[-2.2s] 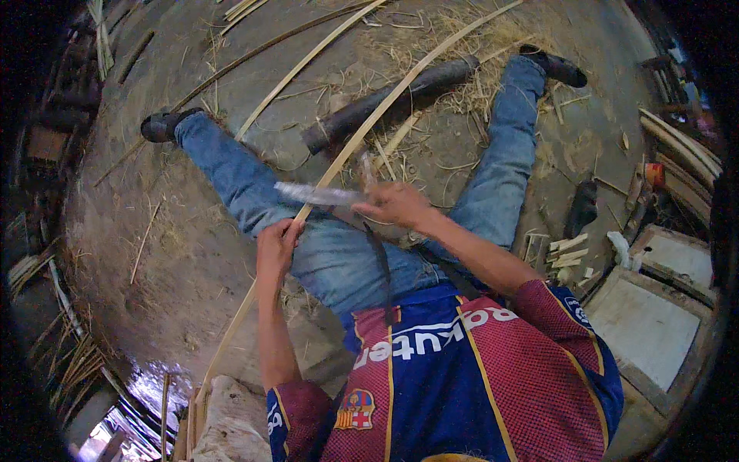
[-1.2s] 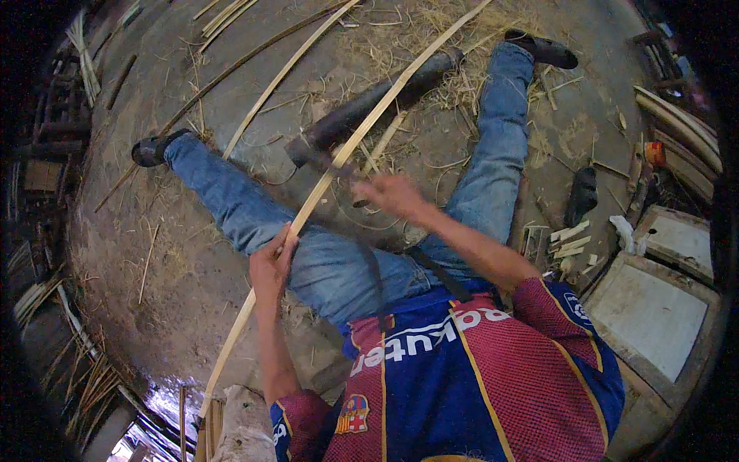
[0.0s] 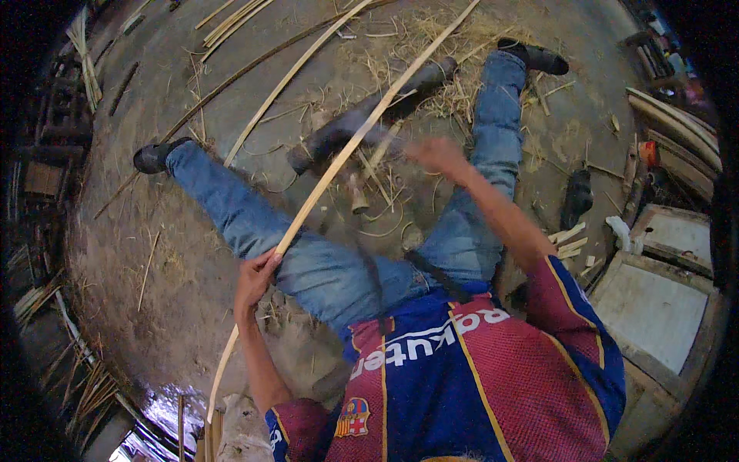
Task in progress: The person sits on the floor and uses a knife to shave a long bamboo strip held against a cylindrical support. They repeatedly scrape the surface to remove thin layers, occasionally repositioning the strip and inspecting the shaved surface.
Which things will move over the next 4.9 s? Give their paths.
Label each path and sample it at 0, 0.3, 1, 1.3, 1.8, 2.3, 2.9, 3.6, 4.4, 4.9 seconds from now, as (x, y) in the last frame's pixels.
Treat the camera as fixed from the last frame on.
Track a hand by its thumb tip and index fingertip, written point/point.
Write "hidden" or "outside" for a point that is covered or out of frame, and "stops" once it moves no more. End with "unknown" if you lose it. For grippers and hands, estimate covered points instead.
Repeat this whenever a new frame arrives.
long pale bamboo strip: (320, 191) (312, 190) (298, 189) (298, 192) (326, 191) (354, 196) (360, 209) (360, 199) (330, 173) (326, 202)
large knife with wooden handle: (383, 140) (414, 98) (360, 156) (342, 175) (381, 135) (391, 132) (401, 144) (386, 153) (445, 94) (402, 118)
left hand: (279, 259)/(278, 251) (277, 251)/(272, 244) (274, 242)/(267, 234) (275, 240)/(267, 232) (287, 263)/(281, 251) (336, 196)/(341, 194) (311, 186)/(321, 185) (331, 190)/(328, 180) (315, 202)/(311, 185) (336, 210)/(327, 191)
right hand: (412, 143)/(426, 147) (422, 120)/(435, 136) (374, 172)/(382, 184) (362, 190)/(373, 201) (366, 156)/(370, 161) (373, 150)/(379, 152) (384, 158)/(387, 162) (370, 173)/(372, 175) (444, 119)/(453, 124) (409, 136)/(422, 145)

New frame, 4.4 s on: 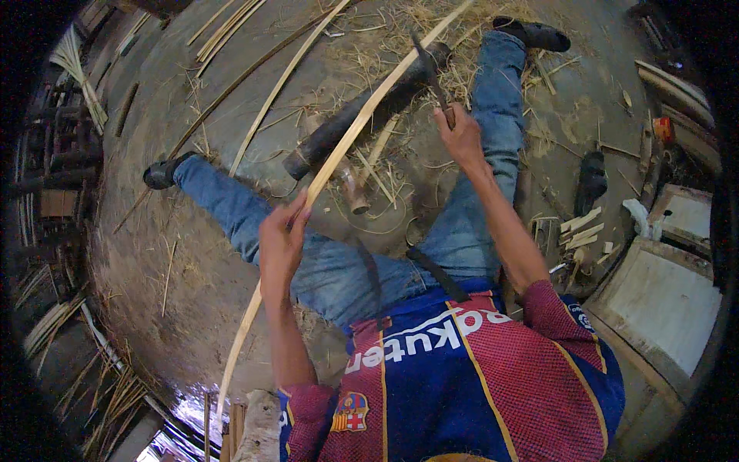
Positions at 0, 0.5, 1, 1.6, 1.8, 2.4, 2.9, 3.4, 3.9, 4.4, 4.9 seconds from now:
long pale bamboo strip: (321, 180) (322, 207) (330, 194) (318, 196) (317, 198) (308, 206) (318, 201) (321, 208) (317, 208) stops
large knife with wooden handle: (435, 84) (396, 112) (364, 175) (381, 145) (406, 103) (412, 98) (342, 189) (407, 100) (387, 129) (454, 70) (403, 136)
left hand: (308, 210)/(304, 193) (332, 214)/(322, 196) (331, 195)/(330, 188) (310, 215)/(306, 205) (306, 221)/(302, 210) (277, 271)/(271, 259) (317, 211)/(313, 217) (309, 251)/(304, 257) (295, 272)/(291, 281) (291, 279)/(292, 279) (320, 207)/(312, 198)
right hand: (436, 111)/(447, 115) (405, 130)/(421, 138) (384, 193)/(405, 190) (404, 149)/(428, 157) (408, 131)/(428, 136) (421, 108)/(440, 122) (366, 196)/(390, 190) (410, 124)/(427, 133) (412, 129)/(430, 134) (454, 81)/(458, 103) (405, 147)/(420, 161)

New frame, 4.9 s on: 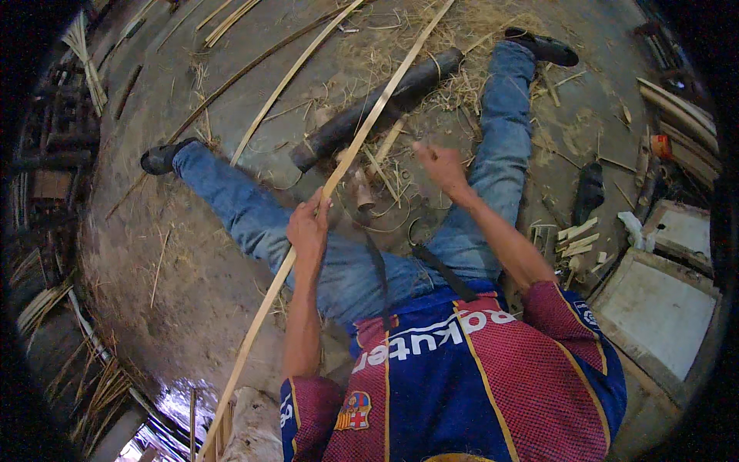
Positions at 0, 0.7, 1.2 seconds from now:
large knife with wooden handle: (415, 135) (383, 131) (426, 104)
left hand: (327, 200)/(319, 191) (329, 205)/(318, 200) (303, 253)/(295, 244)
right hand: (416, 147)/(428, 162) (399, 153)/(417, 151) (424, 128)/(441, 140)

